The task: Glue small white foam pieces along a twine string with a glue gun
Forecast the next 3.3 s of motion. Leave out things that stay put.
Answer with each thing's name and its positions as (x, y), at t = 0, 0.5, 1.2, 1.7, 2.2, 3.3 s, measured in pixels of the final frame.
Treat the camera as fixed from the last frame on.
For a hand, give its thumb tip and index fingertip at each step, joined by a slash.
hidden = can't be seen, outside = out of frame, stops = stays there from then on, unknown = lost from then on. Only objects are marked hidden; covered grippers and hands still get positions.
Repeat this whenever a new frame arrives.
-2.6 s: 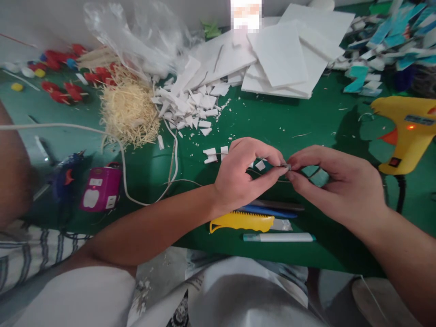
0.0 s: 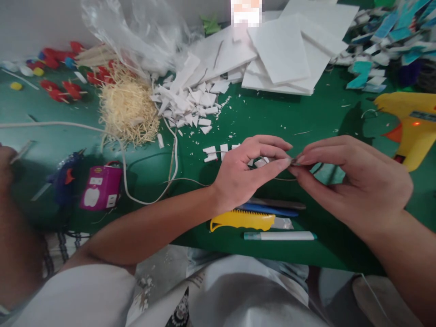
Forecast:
right hand: (293, 164)/(301, 174) (289, 163)/(292, 167) (287, 165)/(292, 169) (283, 166)/(290, 169) (297, 164)/(301, 171) (303, 158)/(304, 172)

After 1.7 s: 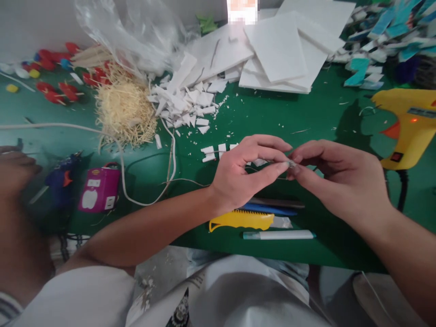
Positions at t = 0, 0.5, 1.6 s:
right hand: (281, 165)/(288, 168) (294, 162)/(298, 170) (300, 157)/(301, 171)

